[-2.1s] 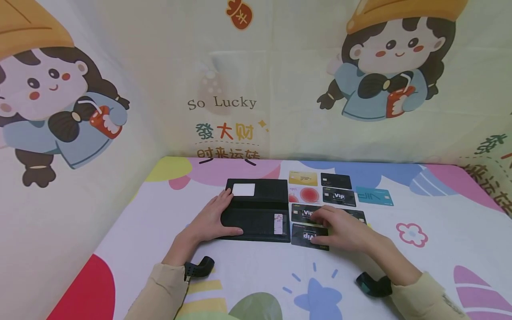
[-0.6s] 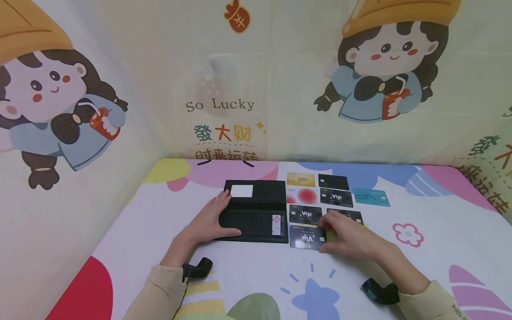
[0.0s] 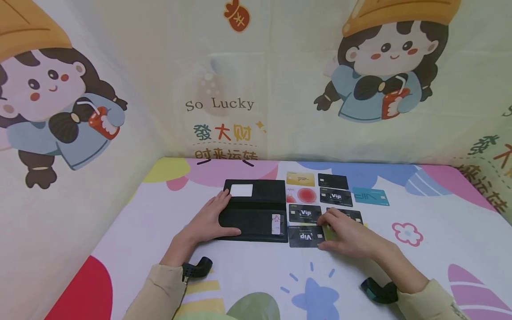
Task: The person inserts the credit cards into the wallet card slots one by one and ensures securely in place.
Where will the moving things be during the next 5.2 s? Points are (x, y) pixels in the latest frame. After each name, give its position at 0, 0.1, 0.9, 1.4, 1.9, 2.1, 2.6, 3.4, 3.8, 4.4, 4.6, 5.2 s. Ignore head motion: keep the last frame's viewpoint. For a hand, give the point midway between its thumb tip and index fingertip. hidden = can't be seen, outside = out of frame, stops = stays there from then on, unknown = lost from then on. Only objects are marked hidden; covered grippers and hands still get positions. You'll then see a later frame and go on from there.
black VIP card: (306, 236) (306, 236) (307, 238) (307, 238) (307, 236) (307, 232) (302, 225) (289, 222) (286, 221) (285, 221) (284, 221) (281, 223)
right hand: (318, 240) (318, 240) (315, 238) (317, 240) (318, 236) (317, 233) (314, 228) (300, 226) (297, 225) (296, 225) (294, 225) (290, 229)

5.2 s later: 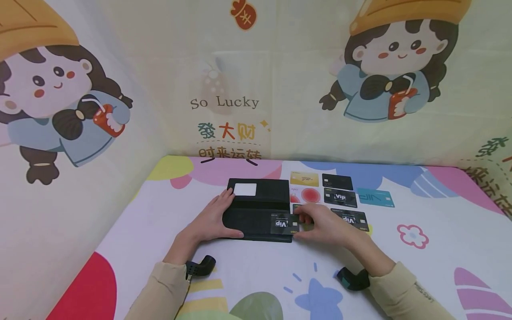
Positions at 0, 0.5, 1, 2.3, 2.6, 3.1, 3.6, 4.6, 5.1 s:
black VIP card: (285, 223) (283, 223) (279, 223) (275, 224) stops
right hand: (294, 229) (295, 229) (288, 228) (276, 228) (276, 228) (275, 227) (276, 227) (289, 223) (302, 219)

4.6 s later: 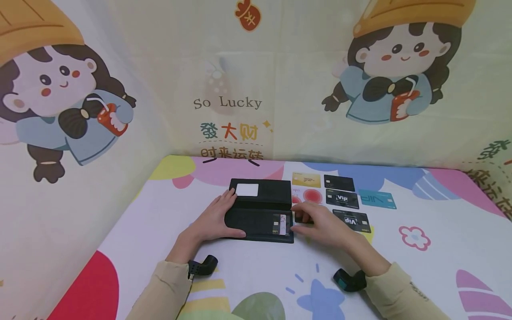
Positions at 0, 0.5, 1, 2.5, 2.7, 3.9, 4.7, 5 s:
right hand: (291, 223) (305, 220) (312, 217) (337, 217) (342, 218) (363, 222) stops

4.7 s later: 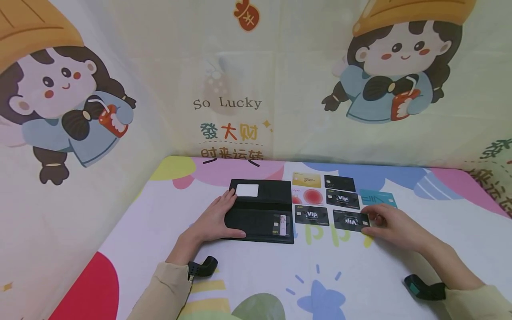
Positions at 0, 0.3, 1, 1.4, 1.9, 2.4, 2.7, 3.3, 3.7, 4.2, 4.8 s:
black VIP card: (352, 221) (351, 219) (351, 217) (350, 219) (353, 220) (353, 221) (354, 220) (350, 217) (336, 213) (319, 215) (303, 216)
right hand: (363, 225) (363, 225) (363, 223) (362, 223) (362, 224) (363, 225) (363, 224) (360, 221) (347, 217) (329, 218) (312, 219)

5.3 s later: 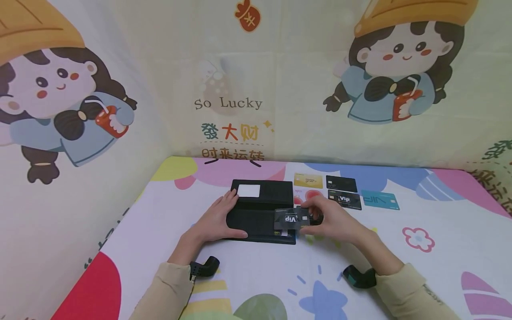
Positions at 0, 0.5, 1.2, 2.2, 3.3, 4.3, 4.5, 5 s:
black VIP card: (292, 219) (287, 222) (285, 224) (282, 225) (276, 225) stops
right hand: (302, 223) (298, 227) (293, 228) (296, 229) (281, 229) (274, 229) stops

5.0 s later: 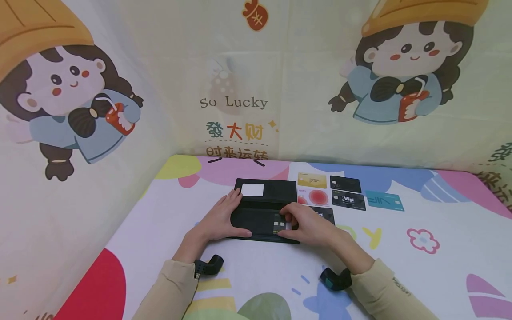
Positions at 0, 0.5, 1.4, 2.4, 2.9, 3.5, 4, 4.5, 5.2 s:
right hand: (279, 228) (288, 226) (314, 220) (329, 218) stops

